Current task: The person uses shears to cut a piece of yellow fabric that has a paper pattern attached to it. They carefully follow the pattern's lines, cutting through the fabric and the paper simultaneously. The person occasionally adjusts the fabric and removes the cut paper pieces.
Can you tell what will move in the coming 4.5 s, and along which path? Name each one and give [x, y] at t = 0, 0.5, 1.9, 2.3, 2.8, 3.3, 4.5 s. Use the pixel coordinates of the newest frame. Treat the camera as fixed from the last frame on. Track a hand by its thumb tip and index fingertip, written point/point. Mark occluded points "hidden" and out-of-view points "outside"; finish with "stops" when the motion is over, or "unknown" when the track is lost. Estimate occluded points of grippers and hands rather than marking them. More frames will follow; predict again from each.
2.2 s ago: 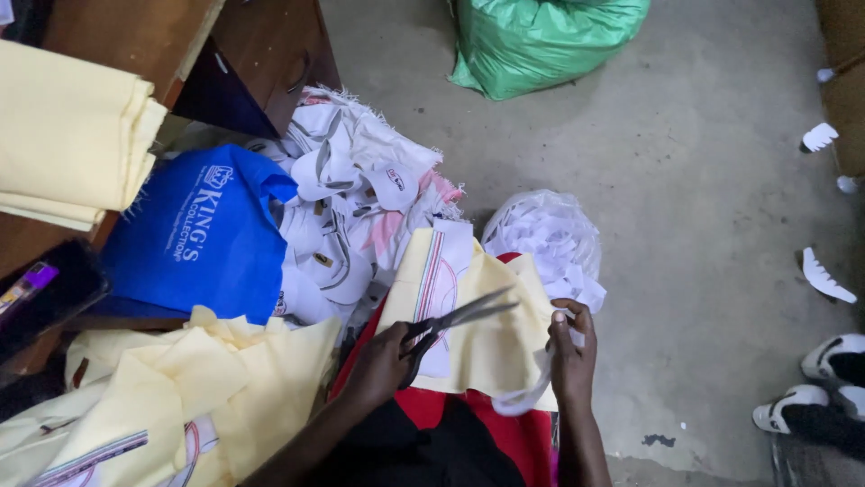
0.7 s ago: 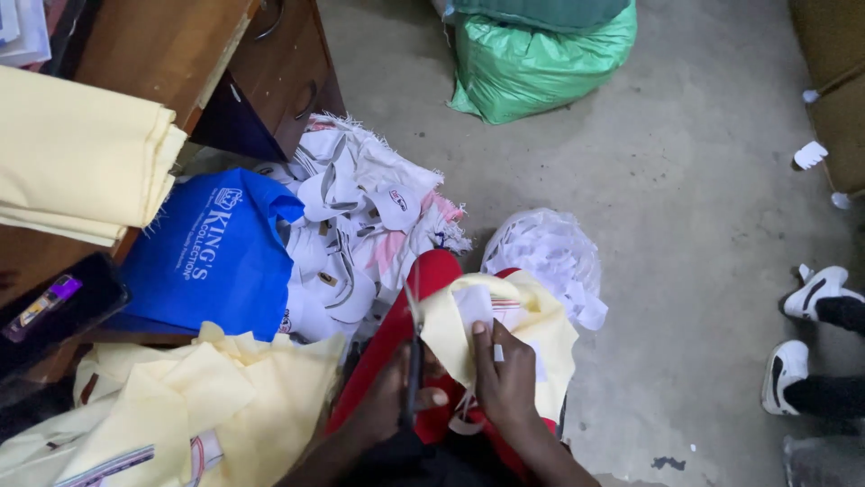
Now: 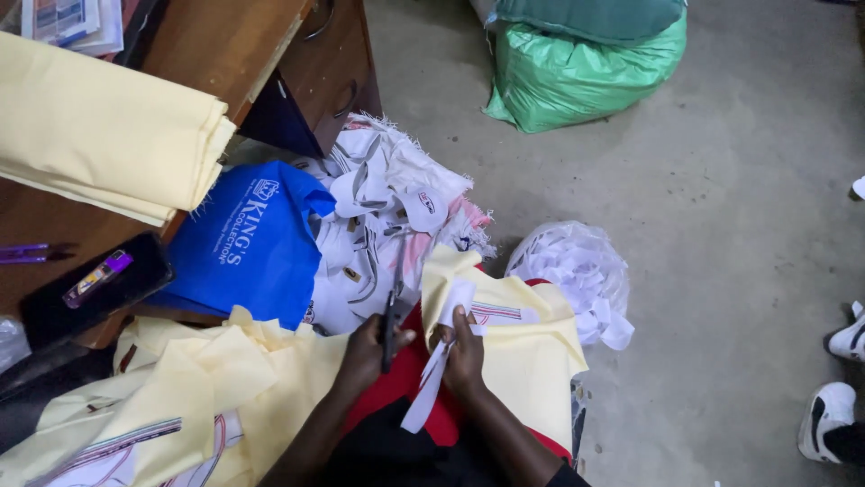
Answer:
black-handled shears: [392, 314] [403, 390] [426, 329] [421, 325] [408, 314] [511, 254] [356, 233]
yellow fabric piece with stitched paper pattern: [507, 338] [512, 338] [510, 332] [502, 322] [498, 325] [504, 332] [482, 287]
bunch of white paper strips: [427, 390] [445, 366] [438, 376] [433, 377] [427, 369] [434, 410] [514, 398]
left hand: [419, 336]/[399, 335] [398, 424]/[399, 443] [422, 379]/[412, 385] [414, 372]/[409, 369] [411, 361]/[410, 368] [487, 271]/[485, 265] [429, 251]/[404, 248]
right hand: [459, 313]/[451, 321] [463, 288]/[461, 310] [450, 308]/[438, 313] [443, 315]/[440, 332] [427, 326]/[434, 345] [418, 353]/[422, 365] [536, 335]/[528, 307]

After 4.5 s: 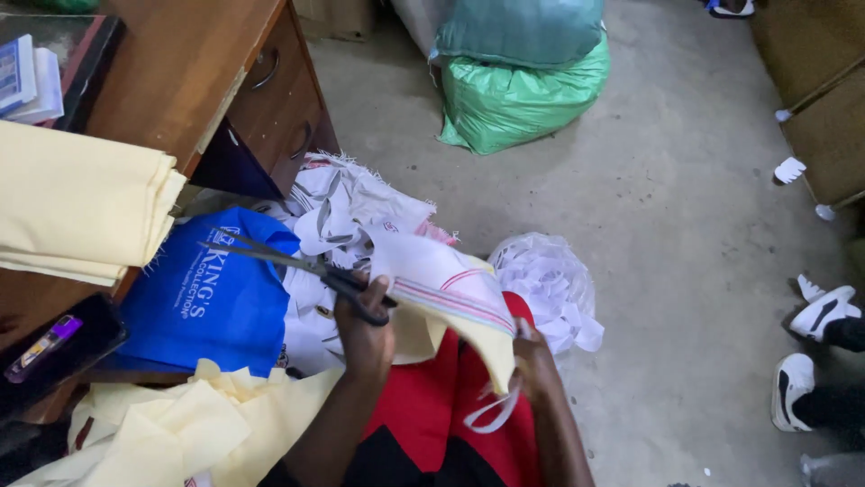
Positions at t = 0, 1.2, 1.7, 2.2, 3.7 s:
black-handled shears: [314, 268] [385, 425] [396, 417] [401, 401] [406, 392]
yellow fabric piece with stitched paper pattern: [446, 304] [455, 331] [455, 331] [454, 338] [447, 337]
bunch of white paper strips: [492, 409] [459, 441] [454, 449] [438, 456] [446, 438]
left hand: [389, 276]/[364, 276] [376, 465]/[370, 477] [380, 472]/[376, 485] [391, 448]/[385, 458] [391, 428]/[383, 442]
right hand: [504, 343]/[495, 317] [441, 354]/[440, 372] [444, 358]/[447, 382] [425, 385]/[424, 420] [433, 396]/[427, 393]

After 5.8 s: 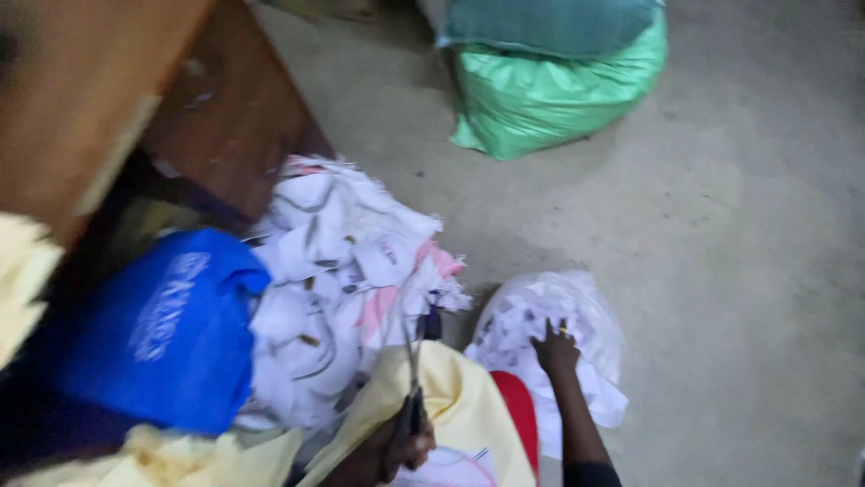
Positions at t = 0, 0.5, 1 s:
yellow fabric piece with stitched paper pattern: [446, 419] [438, 388] [431, 423]
right hand: [528, 339]/[545, 320] [492, 451]/[497, 446] outside/[498, 485]

